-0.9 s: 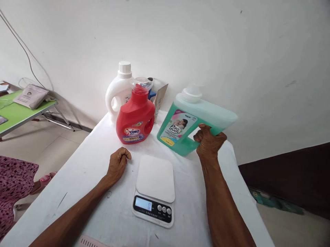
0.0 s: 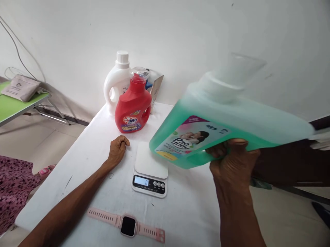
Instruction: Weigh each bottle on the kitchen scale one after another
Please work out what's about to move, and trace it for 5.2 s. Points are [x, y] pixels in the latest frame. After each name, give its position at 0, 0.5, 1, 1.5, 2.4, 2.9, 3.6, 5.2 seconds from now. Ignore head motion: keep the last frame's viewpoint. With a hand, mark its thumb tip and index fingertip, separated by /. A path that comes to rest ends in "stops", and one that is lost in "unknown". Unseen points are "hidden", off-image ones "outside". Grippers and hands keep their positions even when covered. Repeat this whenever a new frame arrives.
green detergent bottle: [217, 127] [182, 134] [179, 133] [175, 133] [172, 132] [172, 132] [170, 132] hidden
right hand: [220, 129]/[233, 150] [191, 145]/[200, 154] [187, 142]/[195, 153] [204, 152]/[191, 147] [189, 163]/[178, 170] [223, 167]/[201, 154] [196, 142]/[192, 142] unknown

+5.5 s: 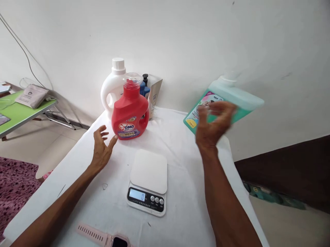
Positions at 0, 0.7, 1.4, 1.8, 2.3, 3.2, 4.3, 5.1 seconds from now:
red OMO detergent bottle: [130, 113] [132, 113] [158, 124] [168, 139] [171, 143] [164, 143] [164, 143] [171, 138]
left hand: [117, 137]/[108, 128] [131, 127]/[118, 117] [143, 155]/[128, 128] [150, 167]/[136, 138] [153, 173]/[138, 141] [115, 139]/[121, 146] [116, 147]/[118, 134] [168, 154]/[151, 127]
right hand: [200, 108]/[211, 108] [137, 114]/[143, 113] [158, 141]/[168, 134] [172, 159]/[179, 154] [172, 165]/[179, 156] [203, 174]/[188, 177] [209, 174]/[195, 171] [214, 152]/[201, 153]

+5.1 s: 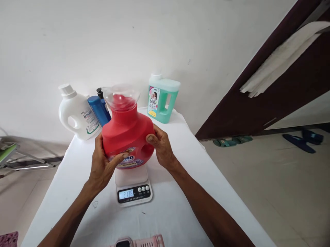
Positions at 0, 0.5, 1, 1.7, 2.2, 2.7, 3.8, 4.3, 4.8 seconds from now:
red OMO detergent bottle: [127, 135] [150, 106] [153, 109] stops
beige squeeze tube: [113, 108] [113, 108] [113, 108] [113, 108] [115, 107] [123, 111] [135, 141] stops
left hand: [127, 148]/[110, 134] [148, 109]/[141, 100] [149, 112]/[146, 102] [114, 139]/[116, 139] [110, 143]/[114, 146] stops
right hand: [145, 134]/[149, 137] [162, 98]/[166, 109] [161, 103]/[165, 112] [120, 126]/[125, 121] [110, 117]/[115, 109] [109, 124]/[116, 115] [112, 168]/[122, 147] [157, 154]/[156, 164] [160, 155]/[159, 167]

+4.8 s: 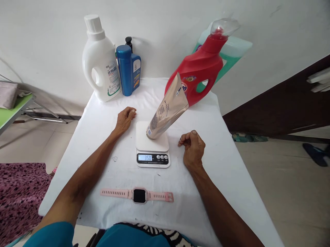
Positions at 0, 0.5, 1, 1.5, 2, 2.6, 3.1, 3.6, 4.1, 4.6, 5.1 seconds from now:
beige squeeze tube: [169, 108] [165, 112] [173, 109] [199, 100] [215, 94] stops
blue plastic bottle: [128, 71] [128, 71] [128, 71] [128, 71] [128, 71] [128, 71] [128, 73] [125, 77] [127, 83] [152, 85] [162, 114]
left hand: [134, 110]/[136, 112] [135, 109]/[136, 112] [136, 108]/[136, 111] [137, 108]/[137, 111] [137, 109]/[137, 112] [135, 110]/[137, 113] [134, 110]/[135, 110] [129, 105]/[122, 101] [126, 96]/[118, 88] [145, 110]/[134, 95] [152, 131]/[144, 120]
right hand: [192, 130]/[185, 141] [150, 139]/[168, 112] [150, 124]/[161, 113] unknown

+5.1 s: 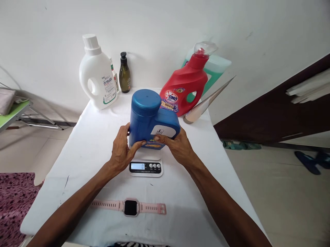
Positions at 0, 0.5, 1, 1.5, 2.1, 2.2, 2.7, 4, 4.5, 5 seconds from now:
blue plastic bottle: [152, 123] [149, 125] [148, 125] [148, 125] [148, 125] [149, 124] [145, 124] [185, 108] stops
left hand: [143, 139]/[135, 128] [142, 141]/[134, 130] [123, 132]/[128, 125] [110, 124]/[118, 126] [114, 125]/[120, 126] [120, 129]/[122, 124] [146, 134]/[140, 122] [181, 110]/[178, 101] [132, 84]/[121, 72] [132, 80]/[123, 72]
right hand: [153, 135]/[157, 117] [150, 139]/[156, 121] [184, 132]/[167, 126] [190, 138]/[177, 142] [165, 147]/[169, 125] [157, 148]/[165, 122] [151, 136]/[161, 126] [183, 112]/[195, 110] [187, 136]/[191, 137] [185, 135]/[186, 137]

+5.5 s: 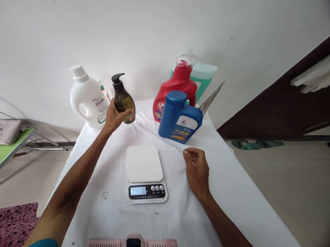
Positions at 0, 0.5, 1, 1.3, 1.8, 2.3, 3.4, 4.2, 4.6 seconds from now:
dark olive pump bottle: [124, 102] [139, 144] [145, 150] [144, 149] [146, 149] [146, 149] [145, 151] [139, 100] [147, 94]
left hand: [132, 111]/[123, 103] [147, 163]/[138, 144] [153, 171]/[142, 153] [155, 174]/[143, 151] [119, 136]/[126, 141] [122, 137]/[127, 143] stops
right hand: [185, 150]/[187, 151] [183, 155]/[185, 153] [168, 165]/[167, 162] [165, 165]/[165, 163] [164, 164]/[165, 162] [163, 163]/[165, 161] [125, 174]/[143, 139] [128, 103]/[137, 92] [139, 98]/[147, 90]

